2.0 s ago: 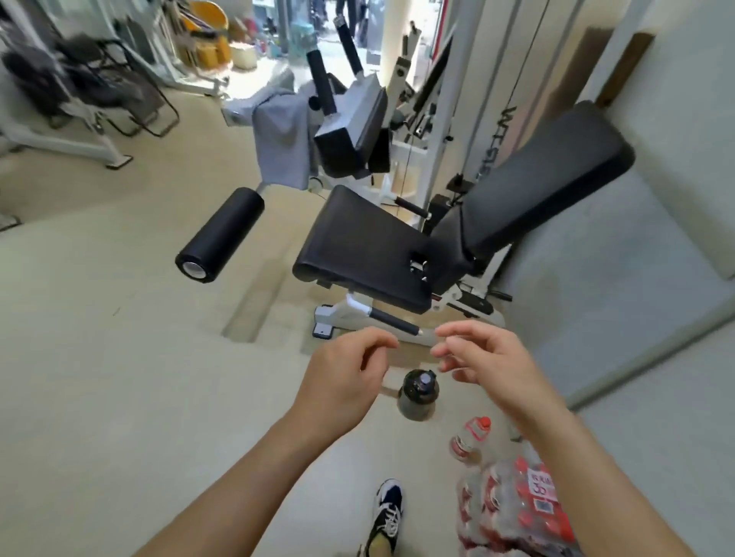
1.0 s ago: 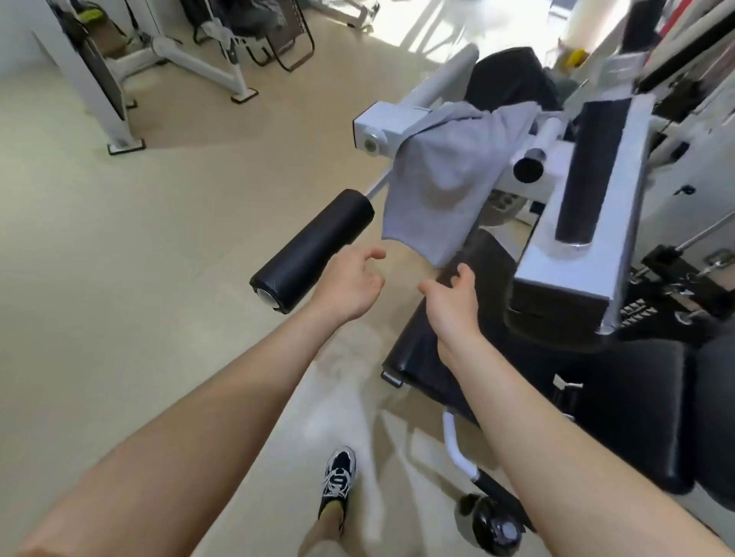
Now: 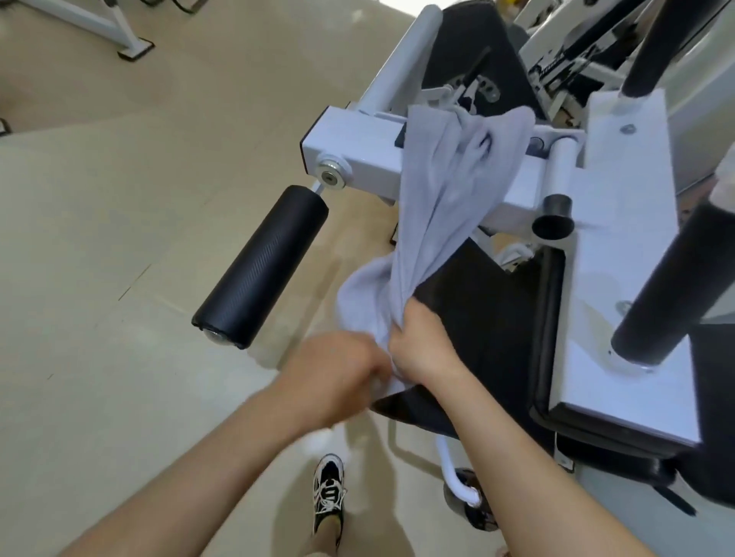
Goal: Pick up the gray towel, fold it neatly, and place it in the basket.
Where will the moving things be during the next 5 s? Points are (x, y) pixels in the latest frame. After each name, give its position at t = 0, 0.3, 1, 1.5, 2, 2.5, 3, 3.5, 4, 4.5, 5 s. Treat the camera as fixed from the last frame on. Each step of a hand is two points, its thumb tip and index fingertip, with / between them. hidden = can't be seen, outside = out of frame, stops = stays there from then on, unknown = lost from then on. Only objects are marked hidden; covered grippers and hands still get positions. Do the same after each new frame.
gray towel: (431, 224) (370, 365) (458, 460) outside outside hidden hidden outside outside hidden outside
left hand: (392, 373)/(389, 372) (334, 350)/(331, 348) (433, 478)/(423, 490) outside unknown
right hand: (390, 331)/(386, 320) (390, 413)/(397, 418) (562, 497)/(545, 503) outside unknown

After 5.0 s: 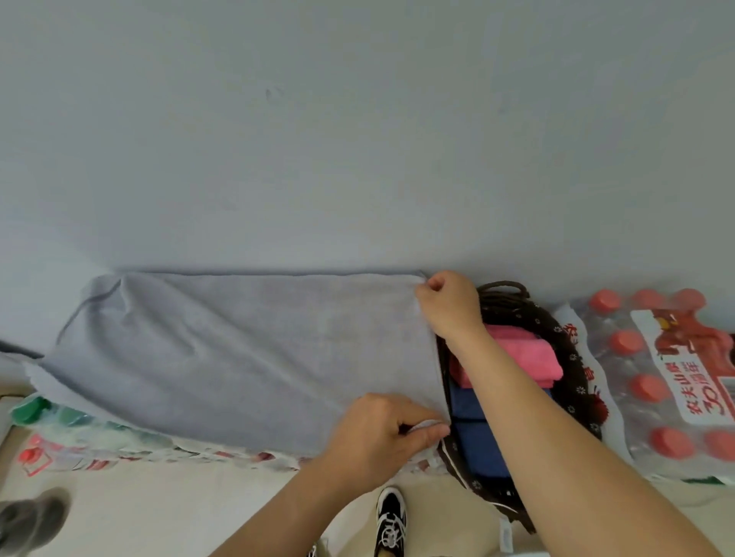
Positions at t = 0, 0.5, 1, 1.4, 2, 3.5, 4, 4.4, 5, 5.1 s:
gray towel: (258, 358) (272, 364) (313, 364) (313, 364) (265, 347) (200, 356) (238, 358) (245, 359) (276, 358) (252, 366)
left hand: (447, 423)/(438, 430) (484, 449)/(467, 454) (238, 350)/(253, 340) (52, 364)/(19, 347) outside/(10, 384) (301, 412)/(305, 409) (415, 449)/(423, 405) (440, 439)/(425, 429) (437, 430)/(470, 400) (404, 435)/(439, 401)
right hand: (424, 289)/(425, 300) (454, 299)/(443, 290) (306, 307)/(293, 301) (124, 306)/(110, 297) (81, 309)/(73, 327) (338, 320)/(334, 298) (415, 299)/(422, 297) (433, 300)/(432, 299) (429, 244)/(429, 252) (384, 236)/(395, 243)

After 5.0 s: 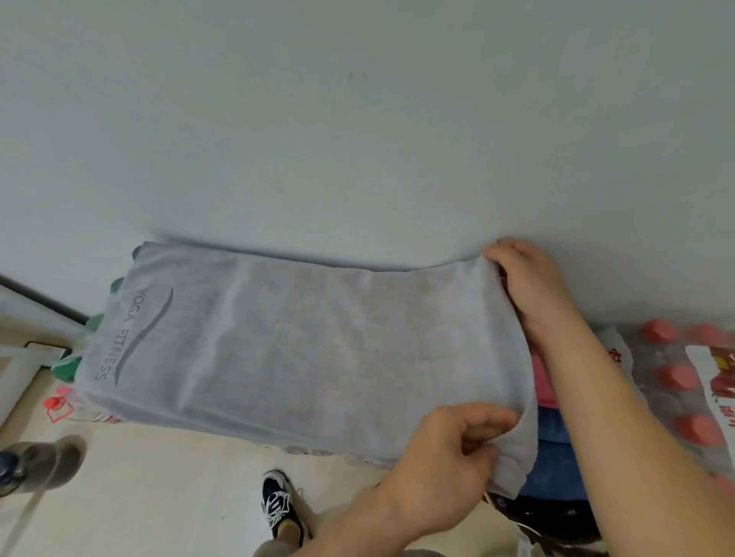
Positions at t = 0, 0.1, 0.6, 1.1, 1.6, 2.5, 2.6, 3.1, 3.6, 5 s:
gray towel: (316, 350) (292, 356) (218, 357) (204, 363) (188, 358) (214, 345) (220, 349) (217, 345) (218, 347) (195, 336)
left hand: (476, 446)/(515, 420) (443, 448)/(484, 418) (160, 404)/(180, 380) (74, 430)/(84, 402) (66, 429)/(74, 384) (127, 259)/(137, 263) (136, 249)/(150, 249) (134, 251)/(140, 242) (140, 258)/(155, 257) (125, 239)/(123, 237)
right hand: (483, 251)/(483, 259) (438, 237)/(451, 247) (203, 241)/(204, 245) (136, 259)/(132, 270) (122, 254)/(128, 268) (264, 273)/(279, 251) (275, 272)/(289, 251) (282, 278)/(285, 252) (282, 272)/(271, 251) (268, 251)/(285, 254)

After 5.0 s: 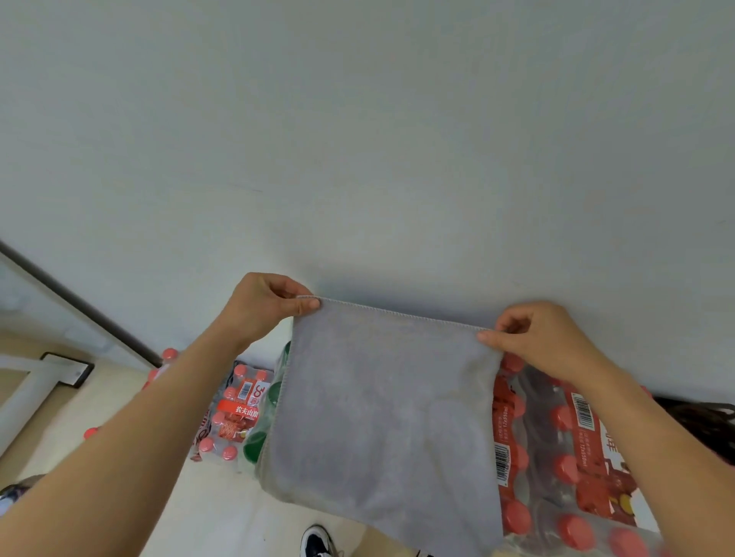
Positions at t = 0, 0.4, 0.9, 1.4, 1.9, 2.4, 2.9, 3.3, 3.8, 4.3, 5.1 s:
gray towel: (388, 419) (407, 427) (328, 279) (267, 283) (208, 209) (491, 480) (571, 494) (569, 491) (578, 502) (552, 476) (562, 472)
left hand: (319, 305)/(313, 301) (313, 316)/(313, 310) (148, 106)/(133, 96) (7, 105)/(19, 89) outside outside outside outside outside (624, 491)/(634, 486) (464, 355)/(455, 357)
right hand: (477, 337)/(499, 344) (512, 318)/(528, 307) (460, 183)/(458, 170) (411, 193)/(409, 191) (401, 166)/(385, 154) (610, 396)/(577, 403) (679, 413)/(664, 409) (640, 465)/(639, 427) (663, 443)/(649, 402) (643, 405)/(639, 414) (651, 383)/(648, 388)

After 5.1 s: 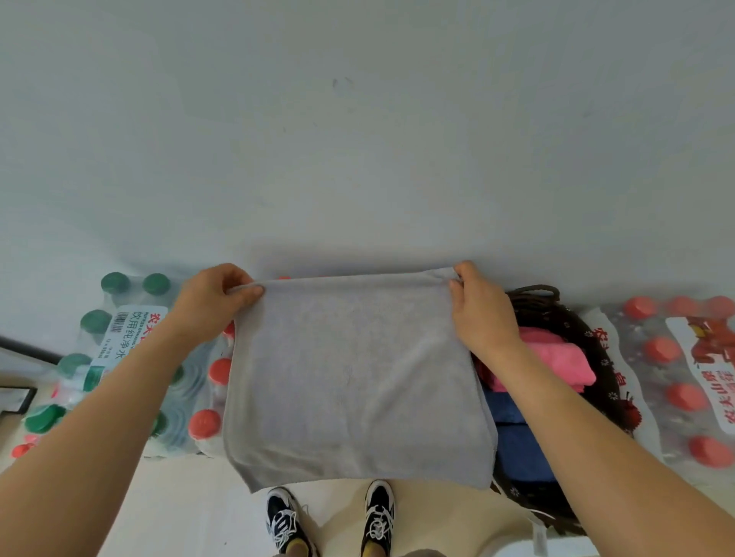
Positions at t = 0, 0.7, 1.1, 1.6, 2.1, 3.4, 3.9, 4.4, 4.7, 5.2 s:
gray towel: (358, 379) (333, 375) (339, 376) (345, 373) (346, 384) (345, 391) (346, 393) (349, 363) (342, 355) (341, 350)
left hand: (262, 289)/(252, 294) (402, 408)/(411, 389) (452, 394)/(467, 381) (464, 387)/(477, 384) (439, 475)/(443, 448) (375, 477)/(386, 459) (285, 480)/(308, 483) (251, 340)/(253, 357) (237, 322)/(245, 342) (231, 315)/(234, 339)
right hand: (453, 279)/(455, 284) (447, 405)/(456, 367) (462, 428)/(462, 428) (476, 429)/(472, 410) (461, 433)/(480, 443) (403, 472)/(386, 443) (439, 475)/(421, 461) (428, 309)/(429, 309) (409, 289)/(412, 288) (402, 283)/(412, 286)

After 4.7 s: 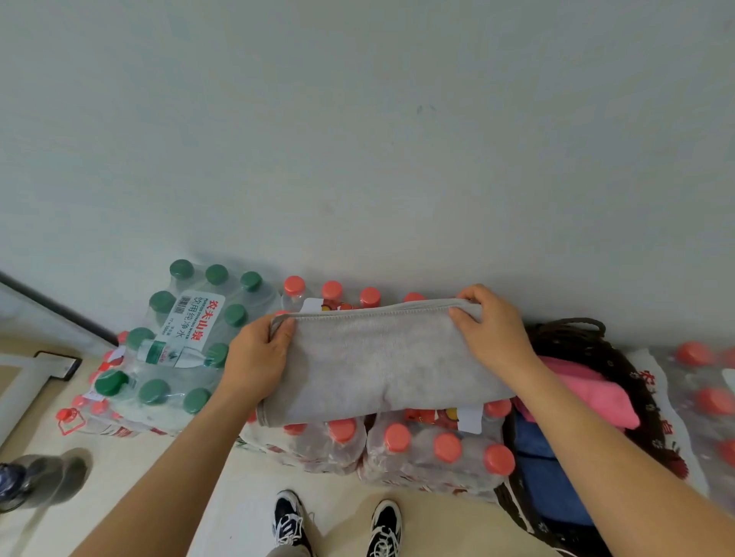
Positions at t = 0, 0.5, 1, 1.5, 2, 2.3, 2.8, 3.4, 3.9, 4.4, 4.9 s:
gray towel: (381, 362) (380, 357) (381, 355) (375, 351) (376, 351) (383, 352) (406, 364) (391, 361) (383, 363) (391, 365) (328, 348)
left hand: (289, 317)/(295, 336) (283, 310)/(283, 333) (286, 307)/(275, 326) (268, 314)/(268, 326) (292, 340)/(269, 353) (304, 337)/(286, 328) (325, 329)/(301, 310) (297, 312)/(293, 282) (341, 346)/(333, 309) (320, 334)/(290, 296) (258, 326)/(225, 271)
right hand: (453, 306)/(456, 305) (446, 299)/(455, 303) (445, 295)/(456, 300) (453, 283)/(468, 290) (457, 319)/(483, 327) (462, 321)/(479, 328) (503, 359)/(517, 369) (501, 370)/(515, 340) (425, 361)/(450, 323) (449, 353)/(476, 325) (364, 338)/(368, 297)

